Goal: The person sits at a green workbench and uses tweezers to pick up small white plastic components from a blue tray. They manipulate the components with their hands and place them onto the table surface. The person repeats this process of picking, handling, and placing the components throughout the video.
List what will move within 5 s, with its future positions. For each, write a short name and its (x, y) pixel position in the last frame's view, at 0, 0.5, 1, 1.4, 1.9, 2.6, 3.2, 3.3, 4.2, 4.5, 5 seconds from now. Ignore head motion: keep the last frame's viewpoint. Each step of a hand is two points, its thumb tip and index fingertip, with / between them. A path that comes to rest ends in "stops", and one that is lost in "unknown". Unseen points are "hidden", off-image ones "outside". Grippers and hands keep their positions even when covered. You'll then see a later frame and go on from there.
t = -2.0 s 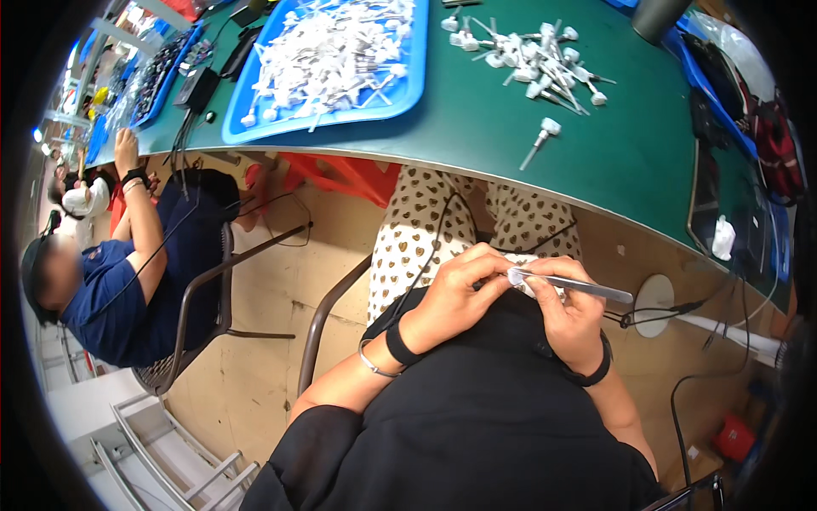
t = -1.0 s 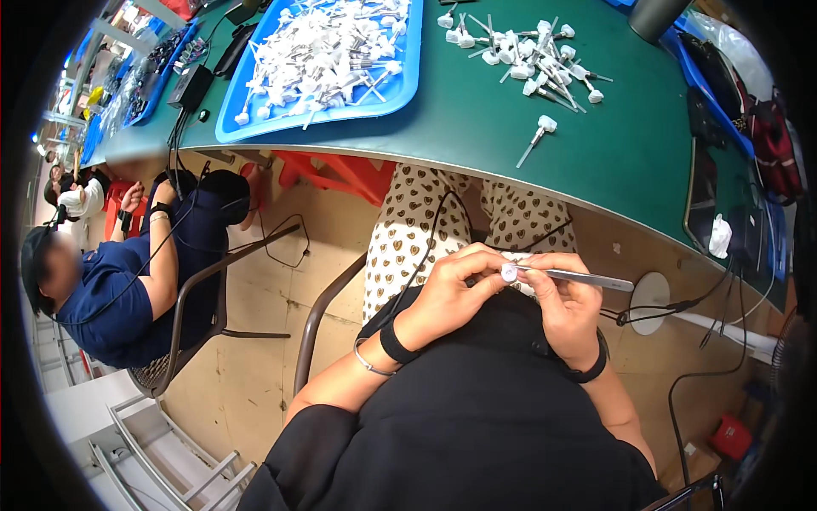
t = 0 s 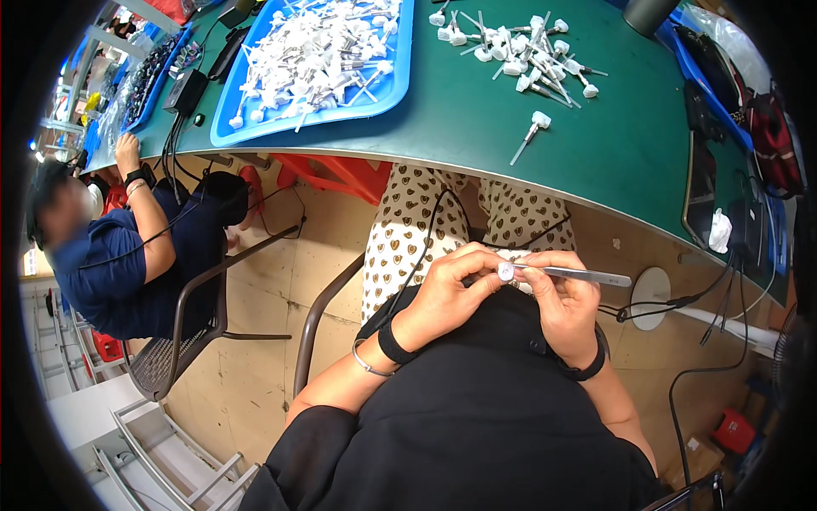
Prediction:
metal tweezers: (576, 273) (571, 279) (575, 286) (608, 281) (609, 286) (615, 280) (620, 277) (608, 284) (572, 279) (572, 278) (571, 271)
white plastic pump component: (506, 271) (505, 274) (501, 272) (434, 170) hidden hidden hidden hidden hidden hidden hidden
white plastic pump component: (537, 125) (537, 125) (537, 125) (537, 125) (537, 125) (537, 125) (519, 249) (519, 264) (501, 266) stops
left hand: (505, 278)/(507, 267) (502, 280)/(506, 268) (497, 278)/(501, 270) (432, 175)/(437, 143) (311, 110)/(297, 99) (527, 152)/(510, 130) (512, 262)/(521, 246) (507, 275)/(512, 263) (500, 271)/(500, 264) stops
right hand: (526, 271)/(527, 261) (521, 274)/(524, 267) (521, 277)/(528, 265) (559, 273)/(569, 257) (554, 278)/(567, 263) (563, 272)/(572, 257) (574, 270)/(583, 252) (559, 278)/(567, 258) (520, 271)/(525, 260) stops

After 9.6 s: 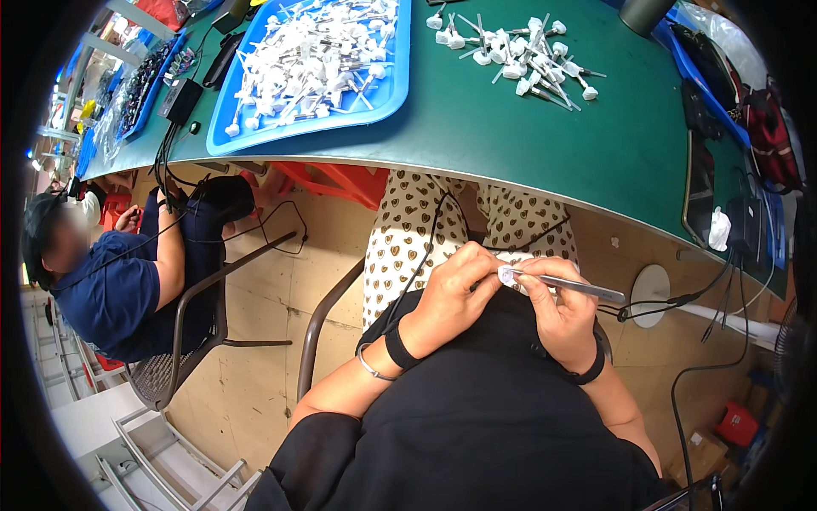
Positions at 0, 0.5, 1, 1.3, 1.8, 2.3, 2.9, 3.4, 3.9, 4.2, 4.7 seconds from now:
metal tweezers: (571, 285) (571, 283) (569, 284) (562, 288) (600, 282) (609, 289) (614, 280) (615, 275) (605, 288) (589, 291) (581, 290)
white plastic pump component: (507, 275) (507, 275) (507, 276) (503, 275) (297, 91) hidden hidden hidden hidden hidden hidden
white plastic pump component: (523, 87) (523, 87) (523, 87) (523, 87) (523, 87) hidden hidden (517, 148) (507, 269) (509, 276) (511, 277)
left hand: (499, 276)/(505, 267) (500, 276)/(505, 268) (501, 278)/(504, 269) (498, 279)/(501, 270) (320, 103)/(307, 75) (509, 100)/(515, 94) (520, 94)/(526, 82) (529, 167)/(526, 138) (513, 293)/(513, 264) (511, 281)/(514, 270) (507, 281)/(511, 271)
right hand: (523, 277)/(524, 268) (523, 277)/(524, 269) (518, 278)/(521, 271) (519, 279)/(520, 271) (549, 278)/(559, 261) (558, 280)/(568, 267) (574, 272)/(578, 260) (574, 270)/(577, 257) (556, 287)/(566, 268) (540, 287)/(546, 272) (530, 283)/(534, 273)

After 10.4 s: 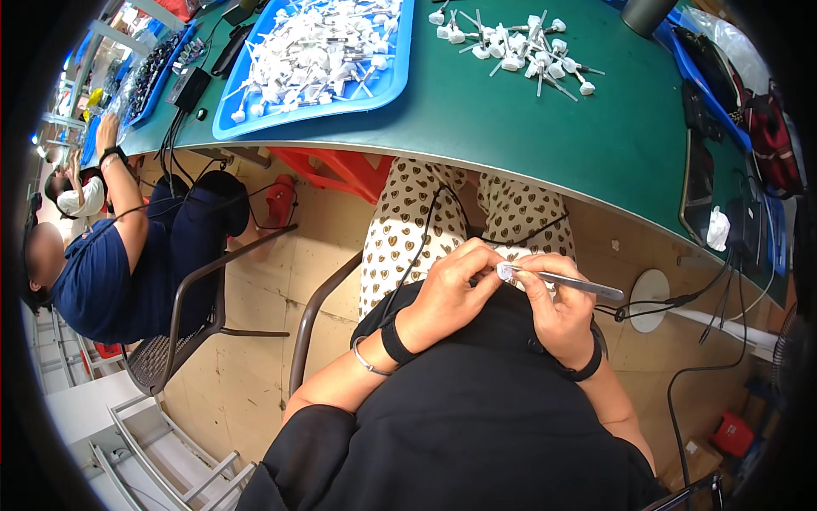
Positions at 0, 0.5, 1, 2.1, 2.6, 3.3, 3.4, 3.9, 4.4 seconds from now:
metal tweezers: (571, 282) (568, 283) (555, 287) (601, 285) (600, 296) (601, 289) (606, 287) (593, 284) (574, 281)
white plastic pump component: hidden hidden hidden hidden hidden (506, 61) (510, 69) (484, 265) (498, 269)
right hand: (518, 273)/(523, 266) (517, 274)/(520, 268) (512, 276)/(514, 272) (546, 274)/(560, 259) (542, 282)/(563, 267) (546, 280)/(558, 265) (552, 277)/(564, 263) (540, 279)/(550, 262) (523, 275)/(527, 263)

